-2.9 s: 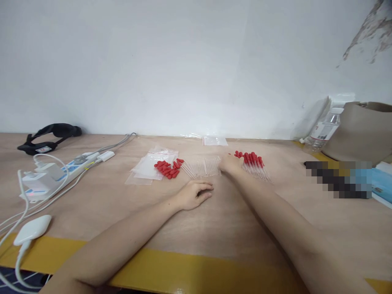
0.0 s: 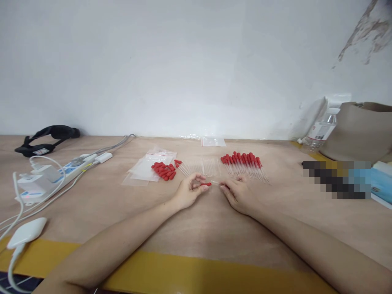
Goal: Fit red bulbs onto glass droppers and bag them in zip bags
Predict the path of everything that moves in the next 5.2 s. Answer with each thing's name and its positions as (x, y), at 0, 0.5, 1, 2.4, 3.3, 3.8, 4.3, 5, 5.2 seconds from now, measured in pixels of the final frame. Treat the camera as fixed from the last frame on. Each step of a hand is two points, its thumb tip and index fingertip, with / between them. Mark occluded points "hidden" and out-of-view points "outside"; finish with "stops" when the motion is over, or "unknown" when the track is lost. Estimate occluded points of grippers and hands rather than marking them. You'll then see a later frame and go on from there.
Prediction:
clear glass dropper tube: (216, 184) (215, 184) (215, 187) (214, 192) (217, 194) (215, 194) (217, 190) hidden hidden
red rubber bulb: (206, 185) (205, 183) (206, 185) (205, 191) (210, 194) (205, 193) (208, 190) (239, 159) hidden
left hand: (210, 187)/(206, 181) (209, 187)/(209, 184) (210, 188)/(209, 186) (210, 193)/(211, 193) (213, 195)/(212, 197) (213, 194)/(214, 196) (211, 199)/(211, 183) (208, 197)/(204, 194) (207, 195)/(204, 195)
right hand: (224, 187)/(220, 186) (224, 189)/(219, 188) (222, 191)/(219, 191) (216, 191)/(219, 199) (224, 194)/(220, 194) (219, 193)/(221, 201) (222, 192)/(220, 194) (235, 159)/(238, 165) (231, 160)/(237, 167)

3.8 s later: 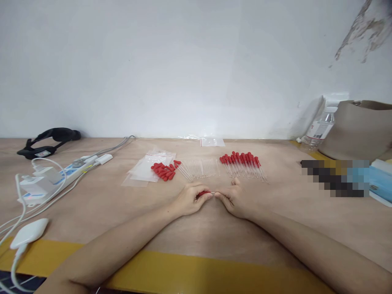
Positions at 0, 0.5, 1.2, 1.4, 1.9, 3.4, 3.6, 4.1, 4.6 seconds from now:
red rubber bulb: (204, 193) (207, 190) (238, 159) hidden hidden hidden hidden hidden hidden
clear glass dropper tube: hidden hidden hidden hidden hidden (226, 176) (220, 179) (212, 186) (212, 188)
left hand: (212, 194)/(212, 196) (209, 199)/(209, 183) (207, 197)/(203, 194) (206, 195)/(203, 195) (188, 173)/(185, 177) (173, 163)/(173, 161) (201, 182)/(200, 178) (206, 185)/(206, 186) (206, 188)/(208, 189)
right hand: (217, 193)/(220, 201) (221, 191)/(219, 194) (234, 159)/(237, 165) (230, 160)/(236, 166) (219, 166)/(221, 167) (230, 178)/(227, 178) (226, 182)/(222, 182) (219, 189)/(215, 188) (218, 189)/(213, 190)

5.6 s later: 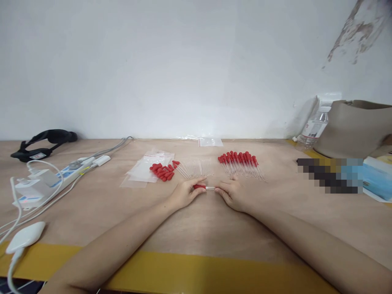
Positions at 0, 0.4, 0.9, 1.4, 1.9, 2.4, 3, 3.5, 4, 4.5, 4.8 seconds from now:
clear glass dropper tube: (211, 189) (212, 191) (209, 187) (213, 190) (239, 158) hidden hidden hidden hidden hidden hidden
red rubber bulb: (200, 187) (202, 190) (200, 186) (203, 189) (234, 150) hidden hidden hidden hidden hidden hidden
clear glass dropper tube: hidden hidden hidden hidden hidden hidden hidden (213, 159) (220, 169) (223, 169) (221, 174)
left hand: (205, 190)/(207, 178) (208, 195)/(209, 182) (207, 191)/(207, 178) (207, 191)/(207, 184) (204, 194)/(207, 186) (204, 194)/(207, 190) (189, 175)/(190, 170) (163, 166)/(163, 170) (165, 165)/(164, 167) (172, 166)/(174, 165) (201, 184)/(204, 180)
right hand: (217, 188)/(217, 193) (217, 190)/(220, 198) (212, 186)/(213, 195) (216, 188)/(217, 195) (238, 161)/(240, 167) (238, 160)/(245, 162) (211, 171)/(212, 171) (213, 169)/(212, 168) (229, 173)/(225, 174) (230, 169)/(226, 174) (227, 176)/(224, 179)

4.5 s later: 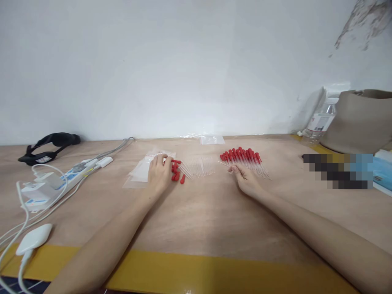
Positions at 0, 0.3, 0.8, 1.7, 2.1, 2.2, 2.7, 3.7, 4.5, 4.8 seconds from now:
clear glass dropper tube: (226, 167) (224, 172) (214, 180) (213, 183) (215, 187) (215, 188) (215, 180) hidden hidden hidden
red rubber bulb: hidden (203, 181) (203, 180) (205, 183) (206, 187) (206, 188) (206, 178) (248, 151) hidden hidden
clear glass dropper tube: hidden hidden hidden hidden hidden hidden hidden hidden (210, 162) (221, 156)
left hand: (173, 166)/(175, 164) (203, 183)/(206, 179) (206, 183)/(210, 180) (210, 186)/(213, 181) (211, 190)/(213, 178) (212, 192)/(214, 179) (208, 185)/(207, 172) (181, 173)/(179, 173) (178, 172)/(176, 174) (178, 169)/(176, 169)
right hand: (233, 167)/(229, 172) (230, 175)/(227, 178) (224, 184)/(214, 180) (219, 185)/(215, 184) (220, 187)/(220, 191) (219, 188)/(221, 193) (221, 181)/(217, 184) (244, 154)/(249, 158) (211, 165)/(212, 162) (223, 162)/(219, 159)

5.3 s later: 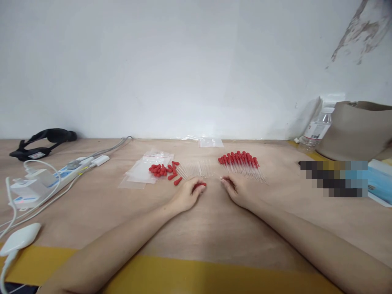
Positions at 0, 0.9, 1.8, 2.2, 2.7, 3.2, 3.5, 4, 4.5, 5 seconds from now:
clear glass dropper tube: (218, 177) (212, 188) (212, 191) (211, 192) (223, 168) hidden hidden hidden hidden hidden
red rubber bulb: (200, 185) (203, 187) (202, 190) (203, 191) (218, 160) stops
clear glass dropper tube: hidden hidden hidden hidden hidden hidden hidden (210, 162) (215, 181) (211, 186)
red rubber bulb: (178, 181) (178, 181) (178, 181) (178, 181) (178, 181) (178, 181) (178, 181) (187, 183) (197, 185) (199, 183)
left hand: (202, 185)/(204, 185) (207, 189)/(206, 188) (208, 193)/(208, 192) (209, 193)/(208, 192) (202, 189)/(201, 179) (203, 190)/(203, 187) (187, 181)/(183, 176) (183, 177)/(181, 178) (201, 186)/(204, 185) (204, 187)/(203, 186)
right hand: (224, 181)/(222, 182) (219, 190)/(216, 193) (218, 191)/(221, 200) (214, 192)/(215, 199) (223, 171)/(224, 179) (218, 162)/(222, 166) (213, 165)/(217, 168) (212, 164)/(213, 164) (225, 187)/(217, 183) (221, 190)/(215, 187)

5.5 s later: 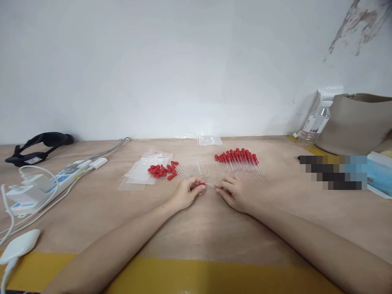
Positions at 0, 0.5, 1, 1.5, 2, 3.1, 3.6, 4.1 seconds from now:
clear glass dropper tube: (211, 186) (210, 188) (210, 189) (209, 190) (222, 168) hidden hidden hidden
red rubber bulb: (202, 185) (200, 187) (200, 189) (199, 190) (212, 163) hidden hidden hidden
clear glass dropper tube: hidden hidden hidden hidden hidden (205, 170) (208, 162) (206, 176)
left hand: (205, 187)/(204, 187) (207, 189)/(204, 189) (206, 192)/(205, 192) (206, 192)/(205, 192) (195, 182)/(192, 173) (170, 175)/(171, 175) (189, 176)/(191, 174) (197, 179)/(198, 178)
right hand: (218, 190)/(214, 188) (217, 189)/(213, 191) (217, 189)/(214, 191) (214, 189)/(216, 193) (224, 169)/(222, 172) (207, 164)/(212, 167) (212, 165)/(214, 166) (217, 181)/(209, 178)

